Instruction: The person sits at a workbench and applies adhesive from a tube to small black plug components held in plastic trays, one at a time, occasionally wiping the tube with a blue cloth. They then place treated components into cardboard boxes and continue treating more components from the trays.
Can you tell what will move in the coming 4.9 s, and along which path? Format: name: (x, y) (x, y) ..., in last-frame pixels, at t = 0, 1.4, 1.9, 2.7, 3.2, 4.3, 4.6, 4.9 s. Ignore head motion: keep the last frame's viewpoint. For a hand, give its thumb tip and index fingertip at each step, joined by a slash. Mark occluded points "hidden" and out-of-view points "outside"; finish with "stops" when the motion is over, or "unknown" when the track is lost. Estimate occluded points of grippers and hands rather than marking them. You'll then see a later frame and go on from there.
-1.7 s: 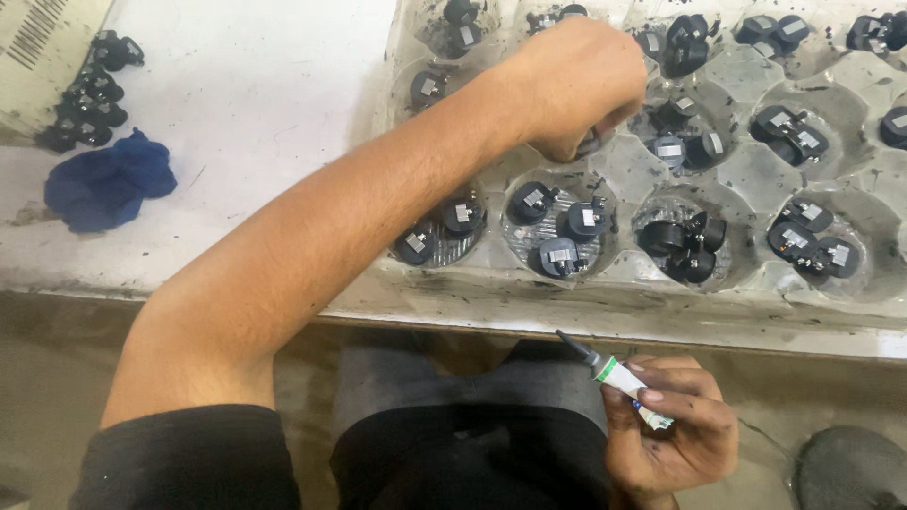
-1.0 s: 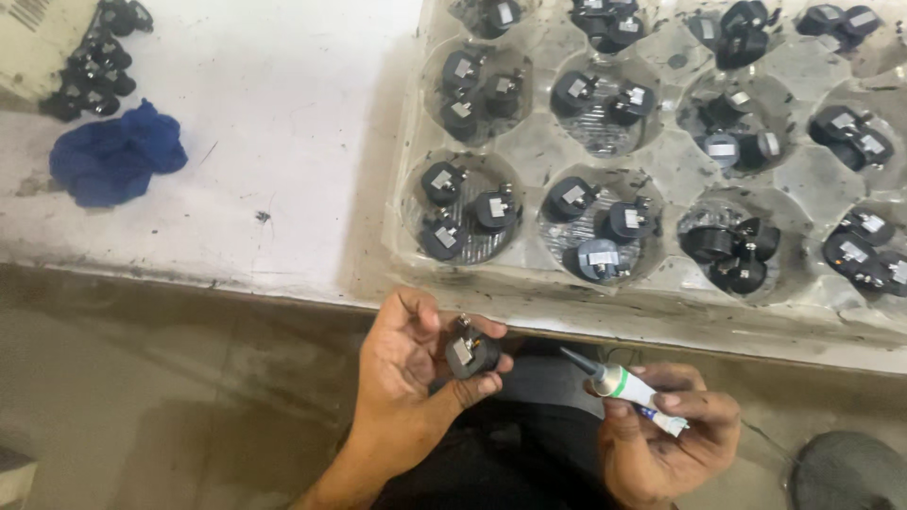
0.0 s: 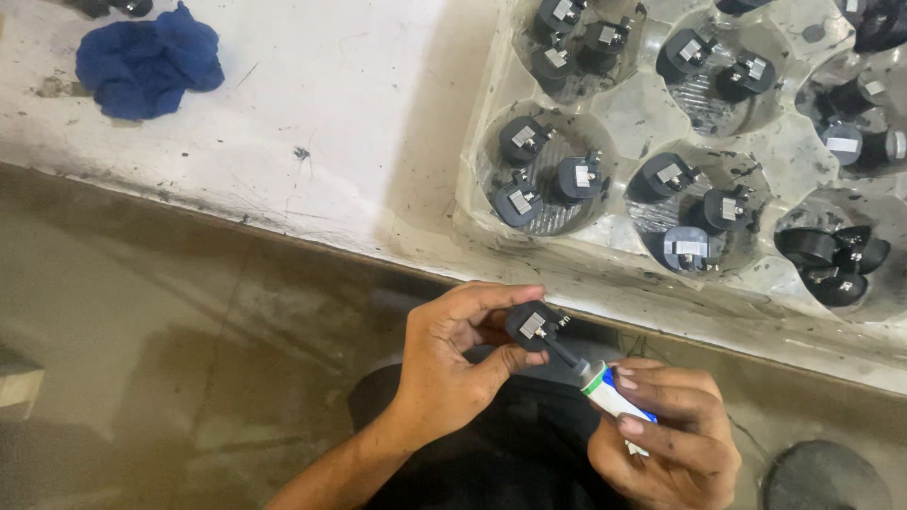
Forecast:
crumpled adhesive tube with dark nozzle: (611, 395) (629, 391) (627, 390) (687, 411) (678, 404) (666, 406) (649, 394) (645, 398)
black plug component: (531, 326) (553, 341) (543, 343) (740, 97) (733, 101) stops
black plug component: (747, 76) (747, 76) (747, 76) hidden hidden (575, 322) (559, 316) (564, 323)
left hand: (533, 351)/(538, 293) (544, 368)/(558, 319) (533, 366)/(556, 319) (657, 103)/(724, 75) (711, 83)/(732, 23) (580, 347)/(589, 282) (549, 337)/(562, 281) (557, 344)/(572, 287)
right hand: (593, 403)/(641, 411) (614, 388)/(672, 408) (617, 396)/(673, 406) (673, 405)/(731, 435) (663, 398)/(718, 422) (639, 398)/(717, 428) (627, 391)/(691, 412) (623, 403)/(679, 418)

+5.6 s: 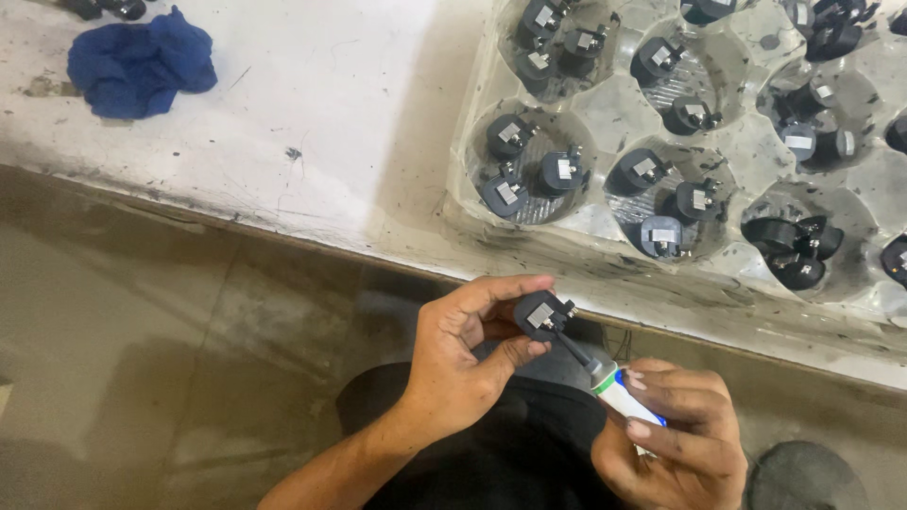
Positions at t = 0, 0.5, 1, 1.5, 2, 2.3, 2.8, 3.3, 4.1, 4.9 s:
crumpled adhesive tube with dark nozzle: (624, 398) (642, 394) (634, 388) (634, 397) (730, 422) (723, 432) (725, 423) (529, 315) (309, 148) (121, 86)
black plug component: (540, 315) (561, 335) (559, 340) (553, 342) (575, 261) (708, 68) (702, 78) (696, 89) hidden hidden
brown cardboard box with blue and white label: outside outside outside outside outside outside outside outside outside (58, 85)
left hand: (540, 344)/(545, 283) (554, 357)/(566, 311) (548, 356)/(568, 314) (527, 348)/(563, 322) (570, 287)/(578, 224) (697, 97)/(692, 44) (689, 78)/(681, 31) outside (158, 386)/(161, 386) outside
right hand: (597, 409)/(643, 415) (623, 385)/(689, 414) (617, 393)/(669, 407) (612, 400)/(665, 413) (694, 392)/(760, 445) (686, 403)/(746, 449) (681, 401)/(748, 437) (534, 346)/(577, 349) (336, 153)/(366, 144) (255, 120)/(279, 115)

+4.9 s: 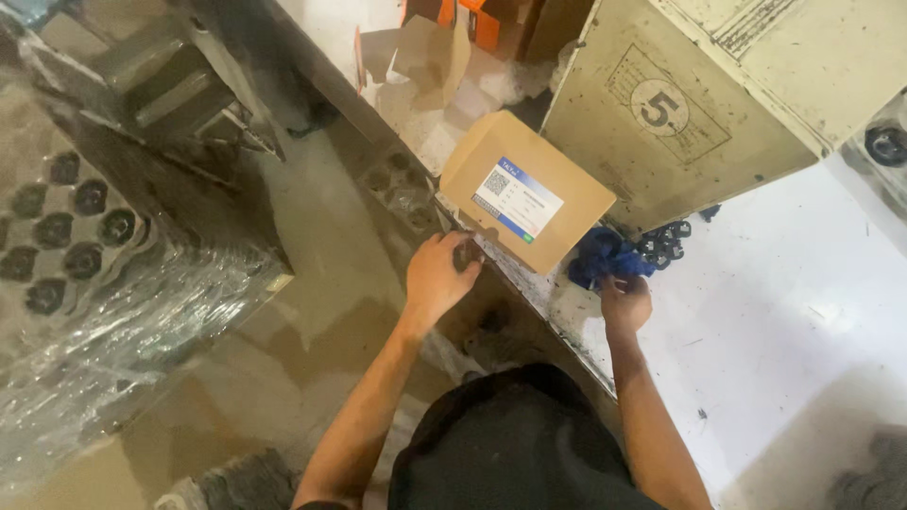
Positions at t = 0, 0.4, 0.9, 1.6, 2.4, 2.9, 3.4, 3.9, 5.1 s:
crumpled adhesive tube with dark nozzle: (637, 312) (615, 284) (615, 284) (615, 284) hidden hidden hidden hidden hidden
brown cardboard box with blue and white label: (522, 195) (559, 197) (575, 215) (574, 242) (550, 250) (557, 233) (562, 236) (570, 227) (551, 228)
full white adhesive tube: hidden hidden hidden hidden hidden hidden hidden (530, 297) (547, 366)
squeezed blue and white adhesive tubes: hidden (508, 175) (521, 201) (536, 235) (508, 239) (537, 183) hidden hidden (509, 207)
left hand: (479, 256)/(470, 238) (530, 167)/(535, 115) (562, 192)/(572, 166) (544, 246)/(573, 224) (522, 234)/(531, 235) (550, 220)/(563, 200) (554, 242)/(570, 225) (560, 224)/(574, 214) (512, 253)/(523, 229)
right hand: (608, 267)/(625, 271) (541, 292)/(553, 286) (535, 250)/(545, 252) (533, 283)/(544, 275) (501, 267)/(512, 265) (514, 269)/(526, 273) (533, 247)/(547, 245) (534, 285)/(533, 270) (548, 344)/(557, 346)

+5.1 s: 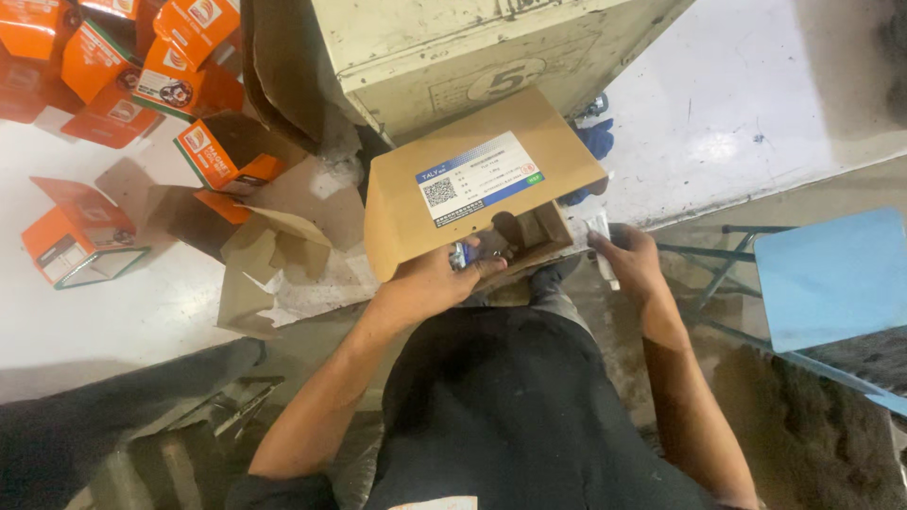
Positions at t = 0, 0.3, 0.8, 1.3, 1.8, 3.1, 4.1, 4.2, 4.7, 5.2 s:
brown cardboard box with blue and white label: (482, 195) (476, 199) (517, 219) (520, 242) stops
clear plastic nozzle tip: hidden hidden hidden hidden hidden hidden hidden hidden (410, 217) (378, 307)
left hand: (499, 259)/(475, 231) (478, 231)/(477, 219) (456, 358)/(476, 325) (355, 143)/(303, 133) (372, 188)/(355, 168) (331, 182)/(335, 153) (350, 170)/(362, 160) (338, 157)/(352, 152) (358, 216)/(362, 185) (381, 311)/(377, 304)
right hand: (583, 238)/(586, 227) (550, 220)/(566, 197) (610, 221)/(622, 219) (635, 224)/(652, 222) (396, 215)/(374, 197) (376, 185)/(372, 174) (380, 180)/(385, 160) (372, 166)/(375, 151) (428, 232)/(437, 219) (404, 308)/(407, 286)

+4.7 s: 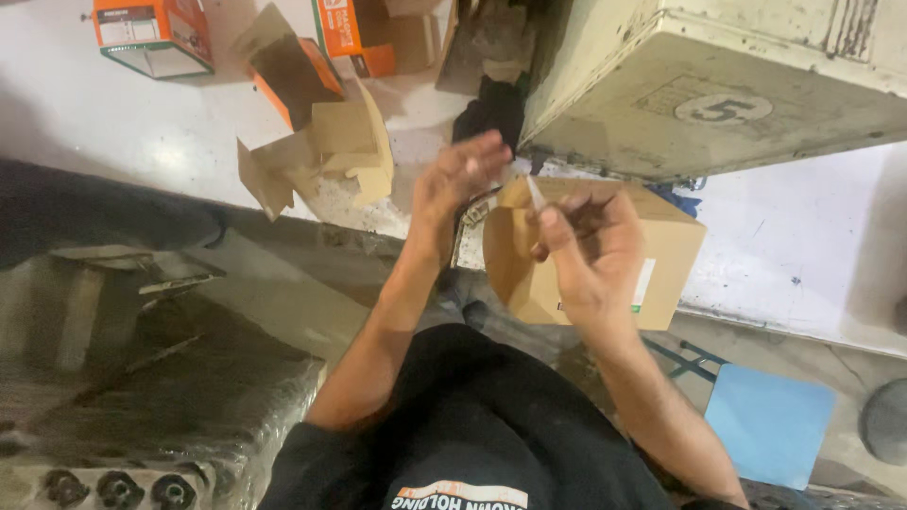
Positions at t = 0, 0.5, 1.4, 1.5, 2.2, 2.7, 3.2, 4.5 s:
clear plastic nozzle tip: (537, 195) (411, 258) (406, 224) (404, 224) (409, 232) (404, 232) (401, 232) (429, 305)
small metal razor blade: hidden hidden (447, 247) (442, 246) (435, 255) (428, 256) (420, 250) hidden
left hand: (475, 167)/(483, 142) (412, 262)/(411, 255) (422, 236)/(419, 231) (422, 237)/(419, 232) (420, 246)/(414, 242) (415, 248)/(412, 245) (411, 246)/(409, 245) (427, 307)/(429, 306)
right hand: (547, 218)/(562, 210) (437, 271)/(449, 254) (443, 245)/(453, 234) (439, 243)/(448, 233) (432, 253)/(436, 243) (428, 256)/(429, 247) (426, 258)/(423, 243) (454, 318)/(458, 305)

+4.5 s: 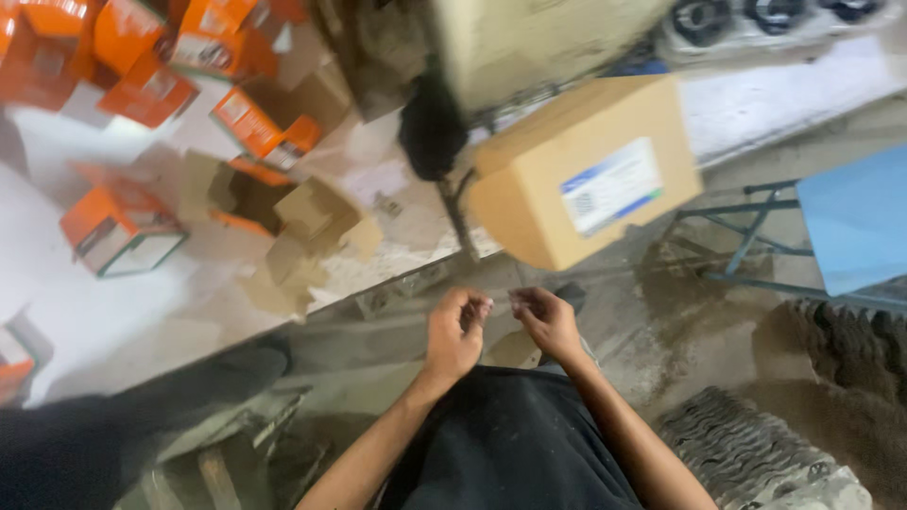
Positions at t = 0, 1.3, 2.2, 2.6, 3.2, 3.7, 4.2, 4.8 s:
full white adhesive tube: hidden (687, 121) (665, 160) (725, 171) (845, 184) (829, 209) (758, 185) (763, 186)
clear plastic nozzle tip: (486, 302) hidden (648, 188) (716, 211) (833, 212) (706, 246) (625, 268) hidden
clear plastic tray of round black coils: (772, 21) outside outside outside stops
left hand: (485, 305)/(486, 302) (687, 130)/(678, 122) (663, 162)/(653, 172) (730, 172)/(721, 192) (817, 205)/(825, 201) (811, 229)/(811, 231) (633, 256)/(632, 250) (582, 222)/(586, 211)
right hand: (515, 299)/(511, 286) (771, 44)/(763, 37) (793, 86)/(773, 77) (826, 128)/(797, 101) (845, 192)/(821, 205) (815, 208)/(805, 228) (769, 194)/(745, 182) (767, 195)/(747, 184)

